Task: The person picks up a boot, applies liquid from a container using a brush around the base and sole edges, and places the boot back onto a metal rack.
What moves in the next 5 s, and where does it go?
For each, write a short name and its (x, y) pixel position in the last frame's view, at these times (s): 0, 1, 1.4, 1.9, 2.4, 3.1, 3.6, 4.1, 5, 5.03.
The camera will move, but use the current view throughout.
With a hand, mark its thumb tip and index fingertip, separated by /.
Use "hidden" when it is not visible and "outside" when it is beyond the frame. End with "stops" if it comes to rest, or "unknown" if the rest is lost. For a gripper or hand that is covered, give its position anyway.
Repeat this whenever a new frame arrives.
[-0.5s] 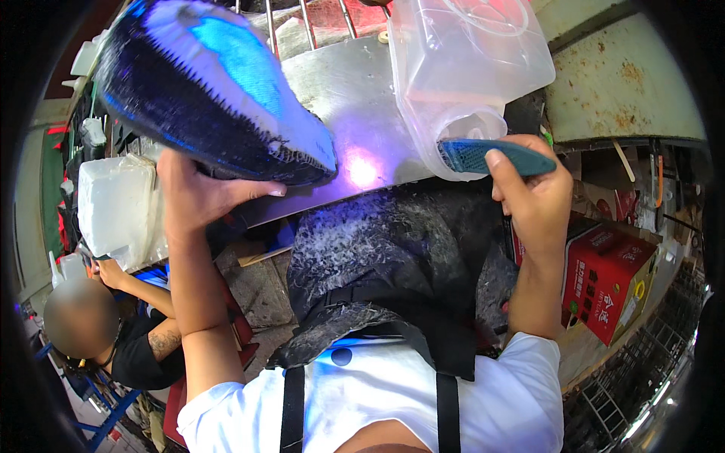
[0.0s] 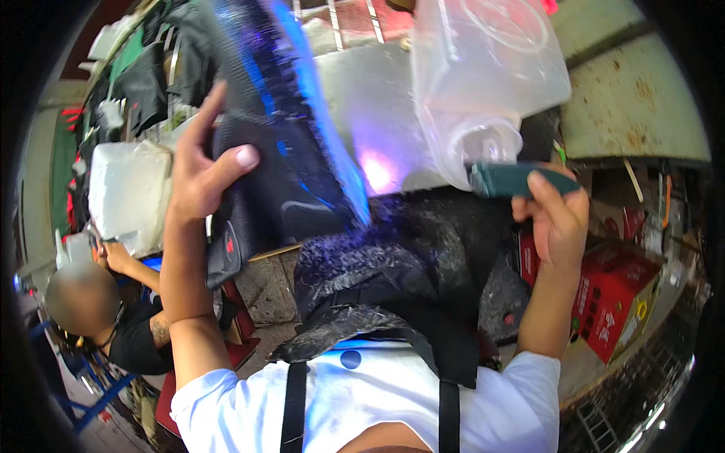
black leather boot: (278, 147) (317, 225) (318, 228) (310, 230) (306, 239) (288, 228) (275, 233) (266, 234) (227, 273) (225, 275)
teal-handled brush: (519, 180) (463, 234) (473, 250) (455, 261) (453, 276) (443, 245) (445, 219) (475, 290) (594, 275) (594, 268)
left hand: (250, 152)/(235, 87) (301, 219)/(310, 134) (306, 220)/(312, 138) (311, 210)/(319, 138) (309, 198)/(318, 142) (254, 150)/(295, 143) (243, 152)/(281, 145) (238, 157)/(280, 160) (227, 194)/(294, 205) (233, 198)/(300, 213)
right hand: (536, 172)/(529, 164) (457, 249)/(482, 195) (454, 274)/(473, 224) (450, 269)/(468, 227) (462, 310)/(444, 253) (468, 283)/(457, 215) (469, 255)/(433, 178) (487, 325)/(457, 275) (565, 287)/(529, 265) (568, 284)/(535, 262)

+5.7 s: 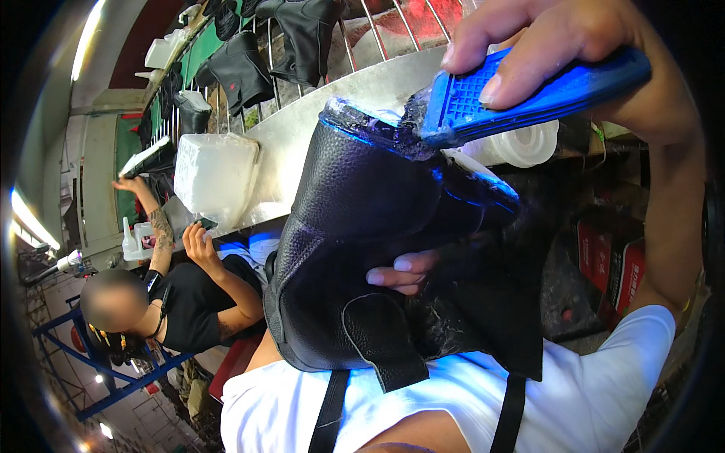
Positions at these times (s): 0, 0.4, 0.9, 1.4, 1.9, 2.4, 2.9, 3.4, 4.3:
black leather boot: (368, 232) (367, 231) (368, 239) (364, 238) (361, 240) (346, 232) (335, 236) (332, 238) (261, 175)
teal-handled brush: (527, 99) (494, 118) (499, 142) (501, 160) (548, 181) (548, 128) (436, 162) (429, 156) (573, 100)
left hand: (373, 195)/(424, 216) (371, 201)/(421, 222) (373, 206)/(424, 231) (371, 206)/(422, 232) (369, 207)/(421, 233) (349, 201)/(403, 221) (346, 203)/(400, 222) (343, 202)/(395, 223) (248, 118)/(303, 104)
right hand: (557, 122)/(542, 96) (509, 140)/(481, 126) (506, 161)/(487, 152) (497, 181)/(472, 177) (560, 191)/(534, 187) (492, 229)/(495, 191) (363, 252)/(366, 212) (364, 245)/(357, 206) (592, 146)/(593, 84)

